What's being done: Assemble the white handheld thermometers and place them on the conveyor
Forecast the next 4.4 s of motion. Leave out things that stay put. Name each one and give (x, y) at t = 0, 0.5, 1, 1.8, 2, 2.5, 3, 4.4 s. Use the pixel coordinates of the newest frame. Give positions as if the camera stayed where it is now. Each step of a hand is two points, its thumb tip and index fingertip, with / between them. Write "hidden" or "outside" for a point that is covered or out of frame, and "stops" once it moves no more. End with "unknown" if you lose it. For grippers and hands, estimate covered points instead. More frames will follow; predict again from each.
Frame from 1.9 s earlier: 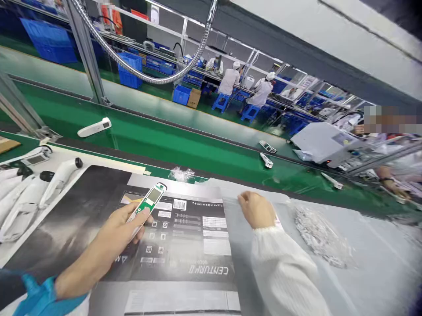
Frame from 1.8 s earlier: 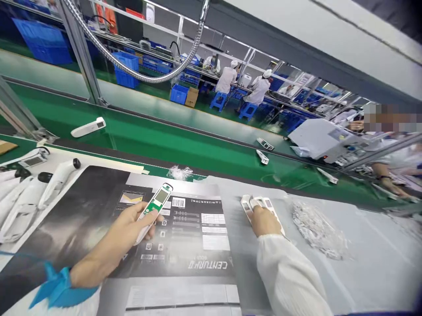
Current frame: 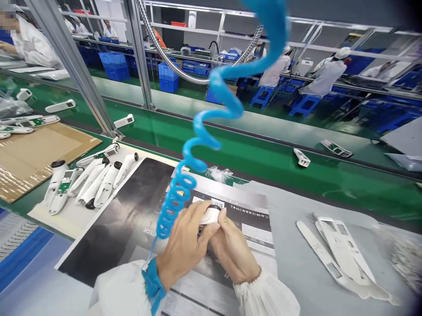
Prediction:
white handheld thermometer: (209, 217) (184, 149) (177, 127) stops
white handheld thermometer: (301, 157) (301, 157) (301, 157) (256, 142) (233, 145) (212, 204) (198, 189) (288, 268)
left hand: (213, 226)/(210, 206) (192, 157)/(188, 153) (183, 159)/(181, 159) (168, 146)/(165, 142) (171, 139)/(167, 136) (209, 209)/(212, 210) (194, 195)/(192, 203) (247, 252)/(252, 244)
right hand: (221, 207)/(208, 206) (229, 219)/(219, 214) (274, 231)/(262, 237) (257, 145)/(257, 148) (242, 149)/(241, 148) (227, 203)/(223, 197) (226, 172)/(226, 173) (259, 265)/(263, 246)

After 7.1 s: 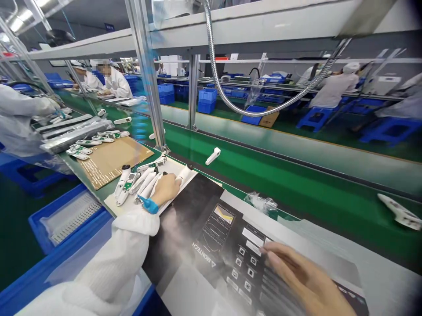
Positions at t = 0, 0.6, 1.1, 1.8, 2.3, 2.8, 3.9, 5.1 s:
white handheld thermometer: (175, 183) (226, 216) (229, 215) (247, 228) (244, 229) (255, 240) (265, 218) (287, 296)
white plastic front cover: outside outside outside outside outside outside (251, 272) hidden
left hand: (183, 182)/(182, 185) (233, 233)/(225, 230) (232, 210)/(232, 224) (243, 233)/(237, 237) (238, 231)/(229, 241) (244, 237)/(234, 239) (248, 223)/(245, 218) (265, 304)/(260, 291)

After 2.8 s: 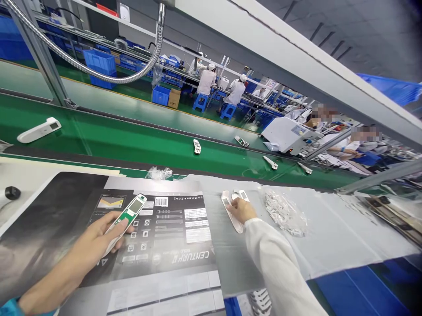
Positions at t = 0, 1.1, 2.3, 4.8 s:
white handheld thermometer: (127, 219) (134, 192) (159, 246) hidden
white handheld thermometer: (196, 146) (196, 146) (196, 146) (139, 127)
white plastic front cover: (232, 211) (145, 242) hidden hidden
left hand: (133, 217)/(132, 222) (135, 203)/(137, 198) (158, 258)/(155, 251) (137, 125)/(134, 120)
right hand: (229, 205)/(231, 206) (158, 223)/(161, 216) (167, 247)/(161, 227) unknown

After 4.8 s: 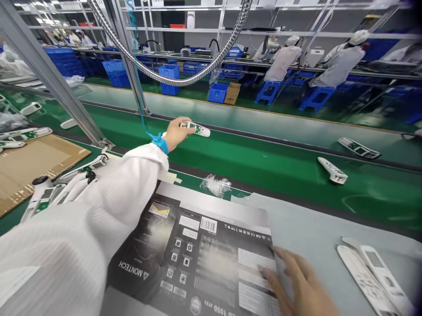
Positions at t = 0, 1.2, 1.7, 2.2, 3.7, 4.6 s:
white handheld thermometer: (195, 129) (151, 220) (157, 241) (170, 267) outside (171, 146)
white plastic front cover: (382, 274) (382, 274) (367, 262) (409, 249) hidden hidden
left hand: (194, 129)/(191, 123) (173, 208)/(171, 208) (170, 225)/(172, 230) (186, 245)/(184, 247) (215, 284)/(215, 261) (177, 153)/(174, 149)

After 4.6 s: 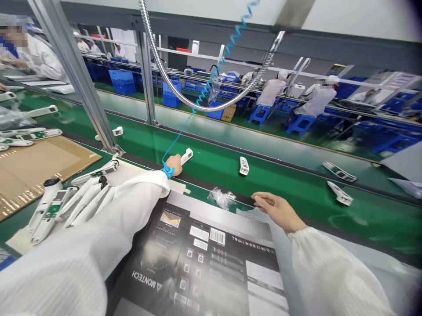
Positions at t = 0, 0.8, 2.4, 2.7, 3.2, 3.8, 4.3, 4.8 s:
white handheld thermometer: (185, 158) (175, 157) stops
white handheld thermometer: (243, 165) (218, 201) (218, 260) (355, 312) outside outside (267, 285) (192, 155)
white plastic front cover: hidden hidden (349, 313) outside hidden hidden hidden hidden
left hand: (187, 164)/(183, 160) (214, 204)/(210, 204) (203, 241)/(207, 248) (328, 298)/(322, 279) outside (302, 309)/(289, 280) (250, 277)/(249, 262) (187, 164)/(188, 165)
right hand: (255, 196)/(253, 196) (234, 206)/(228, 193) outside outside outside outside/(337, 303) (292, 280)/(261, 263) (268, 181)/(268, 182)

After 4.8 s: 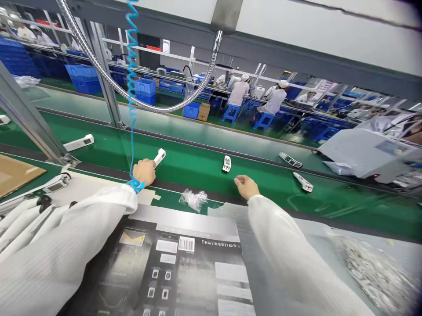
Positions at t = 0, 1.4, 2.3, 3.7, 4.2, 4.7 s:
white handheld thermometer: (157, 159) (78, 147) stops
white handheld thermometer: (227, 163) (144, 223) (201, 237) (201, 266) (155, 170) (145, 158)
left hand: (154, 169)/(156, 169) (150, 226)/(148, 229) (207, 265)/(206, 243) (204, 285)/(202, 252) (159, 175)/(159, 173) (156, 173)/(154, 171)
right hand: (234, 176)/(234, 177) (193, 197)/(197, 201) (341, 311)/(348, 298) (216, 255)/(192, 251) unknown

